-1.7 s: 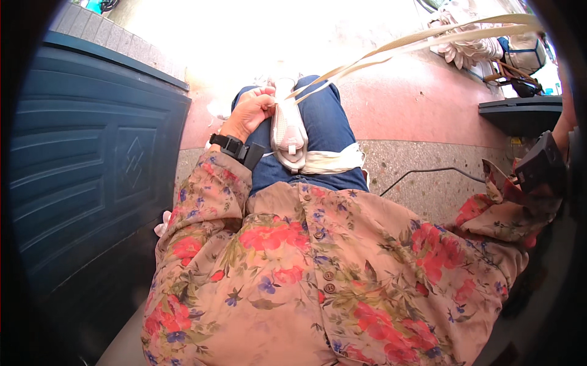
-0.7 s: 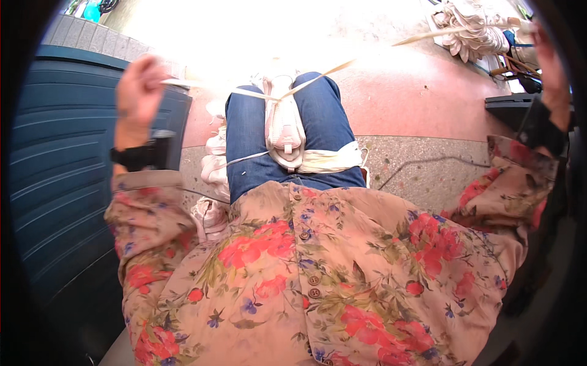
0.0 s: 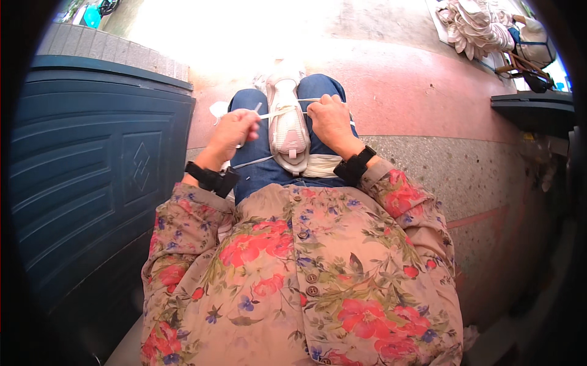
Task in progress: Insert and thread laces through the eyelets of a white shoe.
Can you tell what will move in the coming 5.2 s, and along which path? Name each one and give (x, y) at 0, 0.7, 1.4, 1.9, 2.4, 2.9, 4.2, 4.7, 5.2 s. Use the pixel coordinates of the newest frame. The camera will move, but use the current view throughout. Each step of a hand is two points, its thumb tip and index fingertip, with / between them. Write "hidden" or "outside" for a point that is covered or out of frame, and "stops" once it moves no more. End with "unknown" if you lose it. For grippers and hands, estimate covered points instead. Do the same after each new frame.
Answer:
white shoelace: (288, 109) (287, 109) (288, 112) (298, 103) (298, 95) (368, 105) (300, 90) (289, 96) (284, 113)
left hand: (255, 114)/(257, 119) (269, 113)/(268, 114) (279, 124)/(274, 122) (291, 106)/(285, 105) (290, 99)/(288, 99) (308, 105)/(307, 101) (261, 115)/(259, 115) (230, 86)/(239, 91) (198, 102)/(203, 101)
right hand: (314, 112)/(314, 116) (306, 112)/(309, 109) (304, 119)/(312, 118) (311, 115)/(312, 113) (299, 120)/(299, 116) unknown

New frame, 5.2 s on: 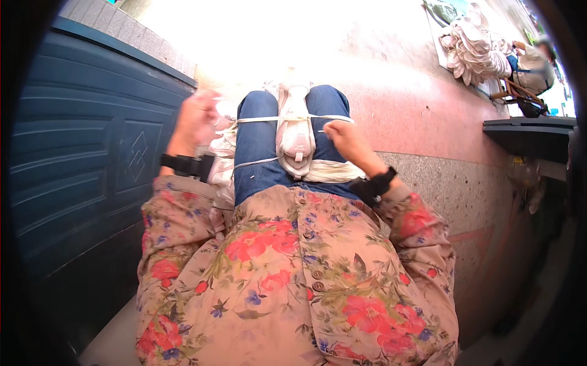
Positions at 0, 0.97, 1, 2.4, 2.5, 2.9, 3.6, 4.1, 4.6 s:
white shoelace: (293, 117) (295, 118) (295, 117) (314, 105) (309, 105) (350, 117) (294, 123) (343, 128) (353, 135)
left hand: (212, 95)/(217, 94) (277, 124)/(273, 126) (277, 124)/(273, 126) (309, 105)/(307, 98) (316, 106)/(315, 96) (293, 104)/(293, 92) (277, 112)/(276, 98) (285, 112)/(285, 104) (297, 127)/(299, 126)
right hand: (330, 129)/(329, 131) (314, 123)/(315, 124) (314, 123)/(316, 124) (315, 129)/(312, 125) (322, 116)/(318, 112) (532, 96)/(527, 87) (290, 130)/(291, 127) (508, 153)/(506, 163) (503, 176)/(502, 179)

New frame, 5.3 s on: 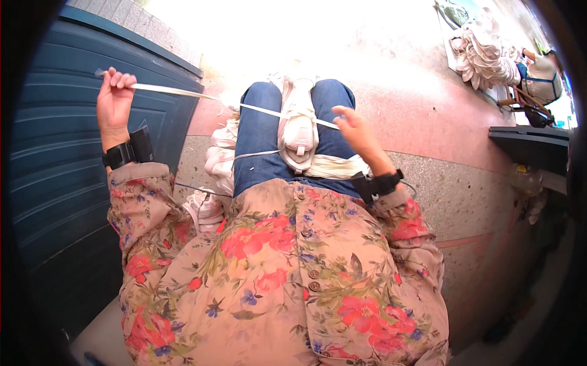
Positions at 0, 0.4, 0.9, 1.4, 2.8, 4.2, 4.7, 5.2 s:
white shoelace: (286, 114) (300, 115) (307, 117) (307, 115) (297, 98) (302, 113) (298, 121) (304, 122)
left hand: (111, 68)/(117, 68) (280, 107)/(281, 108) (295, 123)/(292, 122) (305, 122)/(303, 123) (241, 19)/(247, 20) (293, 126)/(295, 120) (161, 139)/(157, 141) (286, 114)/(291, 108)
right hand: (339, 119)/(337, 110) (322, 131)/(328, 135) (325, 125)/(327, 123) (315, 124)/(316, 111) (315, 123)/(314, 122) (306, 122)/(307, 116) (394, 111)/(395, 107) (338, 126)/(336, 117)

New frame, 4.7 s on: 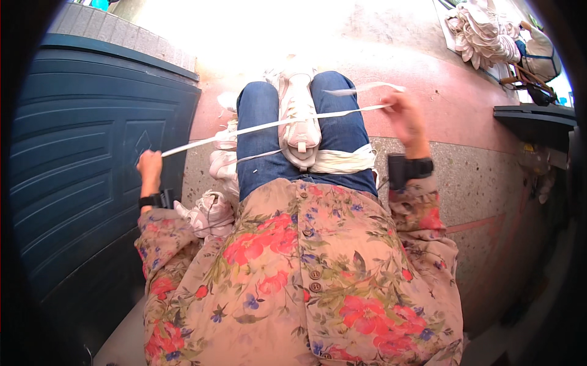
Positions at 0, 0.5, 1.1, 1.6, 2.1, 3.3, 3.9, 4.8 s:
left hand: (160, 151)/(157, 154) (282, 113)/(287, 106) (291, 122)/(295, 112) (288, 120)/(281, 126) (286, 120)/(278, 121) (257, 145)/(259, 144) (268, 118)/(268, 117) (294, 125)/(291, 127)
right hand: (394, 98)/(395, 94) (337, 119)/(334, 110) (307, 122)/(314, 119) (303, 116)/(302, 108) (325, 120)/(326, 115) (324, 124)/(323, 117) (330, 124)/(323, 111) (305, 112)/(301, 105)

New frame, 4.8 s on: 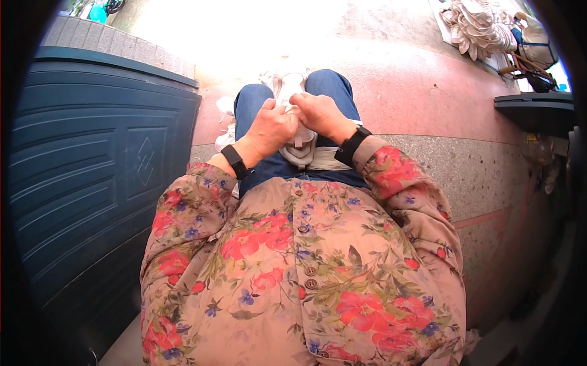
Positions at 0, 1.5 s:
left hand: (289, 123)/(286, 126) (153, 87)/(160, 77)
right hand: (300, 111)/(296, 103) (387, 113)/(384, 109)

